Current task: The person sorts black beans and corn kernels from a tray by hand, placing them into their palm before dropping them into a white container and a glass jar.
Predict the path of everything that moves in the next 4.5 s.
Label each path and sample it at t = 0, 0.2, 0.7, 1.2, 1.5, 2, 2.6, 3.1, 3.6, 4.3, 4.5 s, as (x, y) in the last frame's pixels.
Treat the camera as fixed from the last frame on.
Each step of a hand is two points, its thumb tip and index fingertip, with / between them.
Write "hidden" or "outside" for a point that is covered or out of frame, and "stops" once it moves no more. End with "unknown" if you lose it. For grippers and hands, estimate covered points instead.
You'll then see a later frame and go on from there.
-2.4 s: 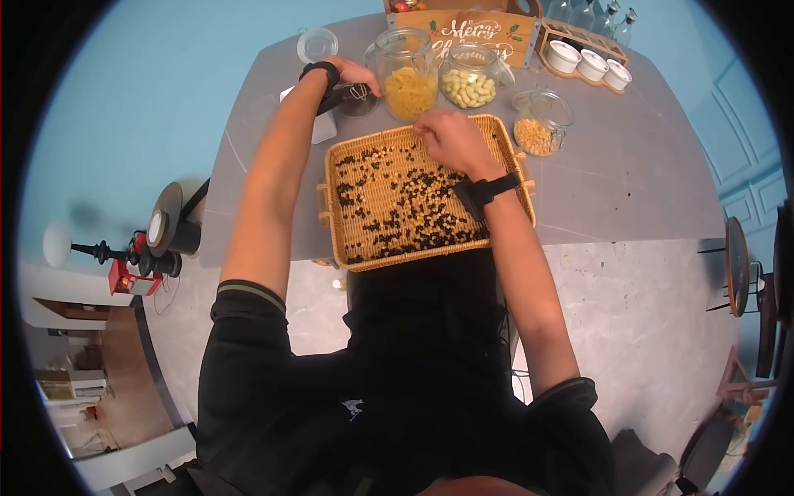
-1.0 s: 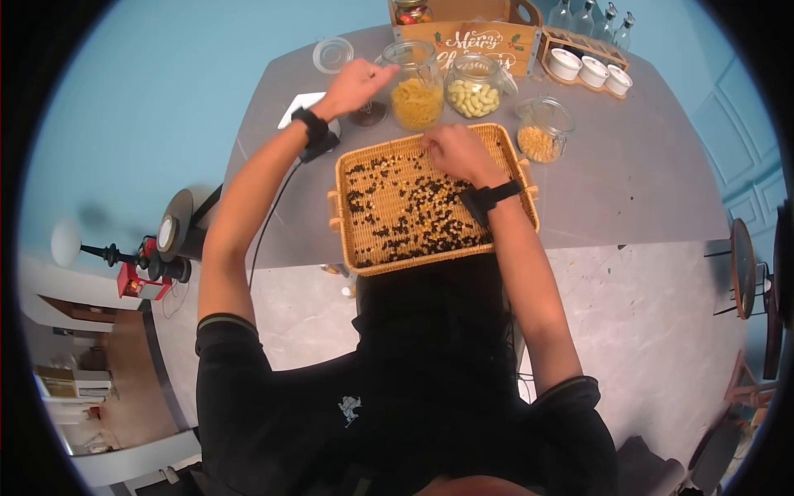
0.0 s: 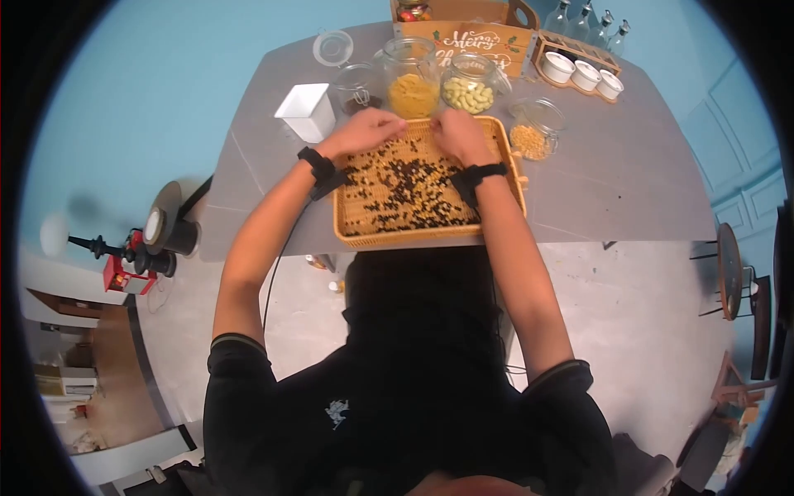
left hand: (402, 123)/(402, 133) (402, 106)/(403, 119) (406, 122)/(406, 133) (413, 122)/(413, 134) (411, 122)/(411, 132) (409, 122)/(408, 137) (409, 121)/(425, 136) (396, 115)/(406, 129) (398, 111)/(405, 127) (408, 124)/(416, 127) (405, 120)/(412, 123)
right hand: (440, 129)/(438, 126) (431, 135)/(428, 131) (429, 152)/(421, 152) (418, 146)/(427, 153) (415, 167)/(414, 158) (424, 146)/(421, 147) (417, 121)/(414, 132) (419, 135)/(421, 135) (412, 155)/(409, 155) (419, 125)/(416, 122) (417, 122)/(415, 117)

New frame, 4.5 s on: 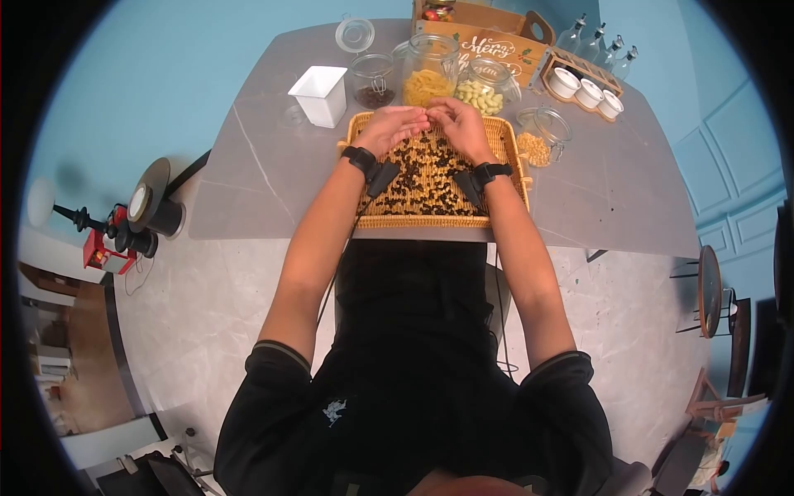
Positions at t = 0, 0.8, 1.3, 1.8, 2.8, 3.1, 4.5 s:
left hand: (420, 108)/(425, 113) (423, 109)/(426, 116) (425, 109)/(424, 119) (388, 47)/(385, 53) (428, 100)/(411, 115) (425, 105)/(413, 118) (410, 104)/(433, 113)
right hand: (432, 111)/(430, 107) (429, 115)/(429, 108) (427, 118)/(428, 111) (426, 123)/(431, 118) (436, 146)/(435, 143) (447, 110)/(447, 107) (437, 124)/(428, 119)

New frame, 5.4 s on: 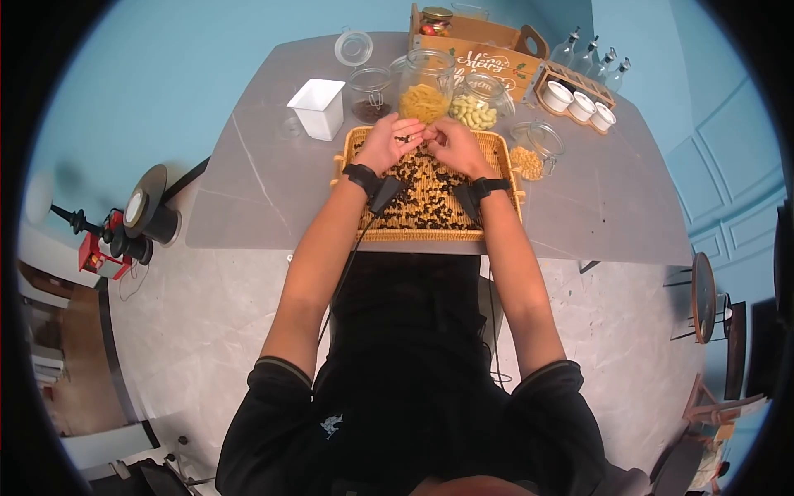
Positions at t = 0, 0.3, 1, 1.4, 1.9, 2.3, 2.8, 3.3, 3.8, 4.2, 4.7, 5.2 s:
left hand: (395, 113)/(416, 122) (399, 113)/(419, 123) (399, 110)/(420, 123) (398, 107)/(418, 122) (407, 109)/(430, 130) (404, 107)/(428, 127) (404, 106)/(430, 128) (407, 107)/(434, 129) (389, 105)/(419, 113) (392, 103)/(425, 109) (390, 103)/(431, 116) (417, 125)/(429, 114)
right hand: (430, 143)/(430, 138) (426, 143)/(421, 134) (428, 147)/(417, 137) (432, 141)/(421, 138) (426, 144)/(420, 139) (424, 141)/(426, 138) (419, 148)/(415, 142) (423, 138)/(425, 137) (422, 145)/(432, 151) (418, 141)/(430, 143) (423, 129)/(430, 137) (430, 124)/(430, 128)

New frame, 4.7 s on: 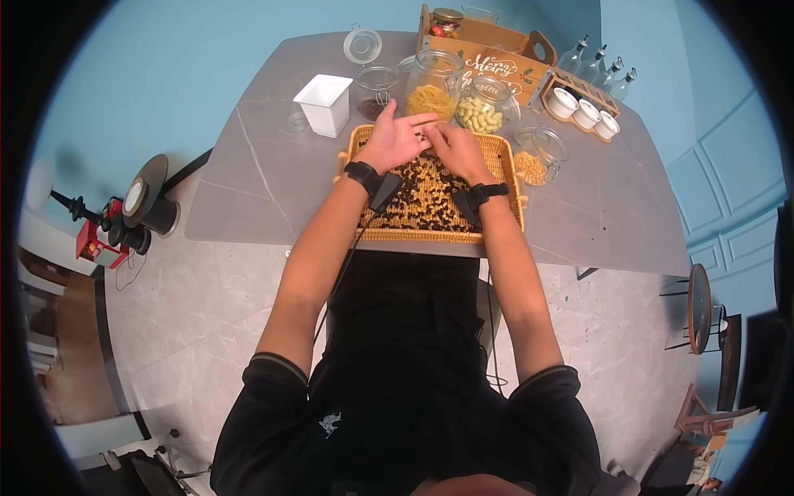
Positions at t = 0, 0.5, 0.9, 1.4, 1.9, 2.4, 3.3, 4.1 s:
white square container: (325, 104) (325, 104) (325, 104) (325, 104) (325, 104) (345, 114) (338, 110) (338, 110)
left hand: (397, 102)/(437, 117) (423, 126)/(435, 115) (424, 124)/(438, 116) (334, 52)/(346, 57) (342, 94)/(338, 95) (361, 79)/(351, 96) (399, 105)/(398, 114) (399, 109)/(404, 120)
right hand: (429, 130)/(436, 138) (437, 125)/(436, 129) (434, 126)/(432, 128) (442, 120)/(442, 122) (441, 124)/(438, 126) (438, 129)/(435, 131) (407, 188)/(405, 170) (434, 176)/(432, 169)

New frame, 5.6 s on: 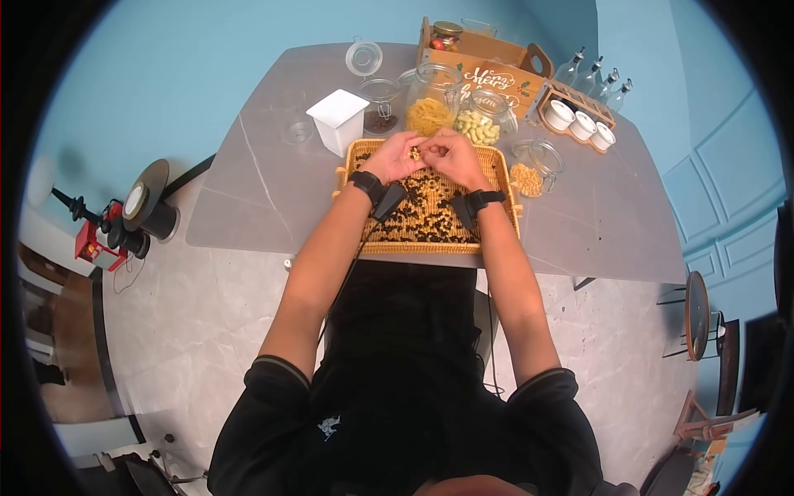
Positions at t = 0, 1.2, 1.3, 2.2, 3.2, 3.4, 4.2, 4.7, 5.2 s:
left hand: (414, 131)/(431, 136) (413, 128)/(431, 135) (413, 127)/(431, 137) (415, 120)/(437, 139) (411, 117)/(432, 136) stops

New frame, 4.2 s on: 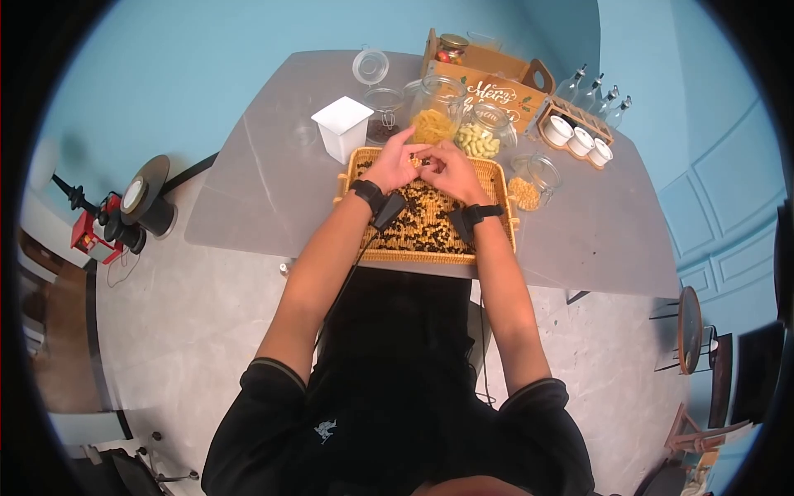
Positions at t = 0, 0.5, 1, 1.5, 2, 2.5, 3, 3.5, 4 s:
right hand: (426, 172)/(423, 158) (426, 174)/(422, 165) (434, 167)/(424, 160) (431, 170)/(423, 165) (434, 167)/(423, 164) (438, 164)/(423, 158) (435, 161)/(422, 156) (434, 165)/(420, 162) (448, 152)/(436, 147)

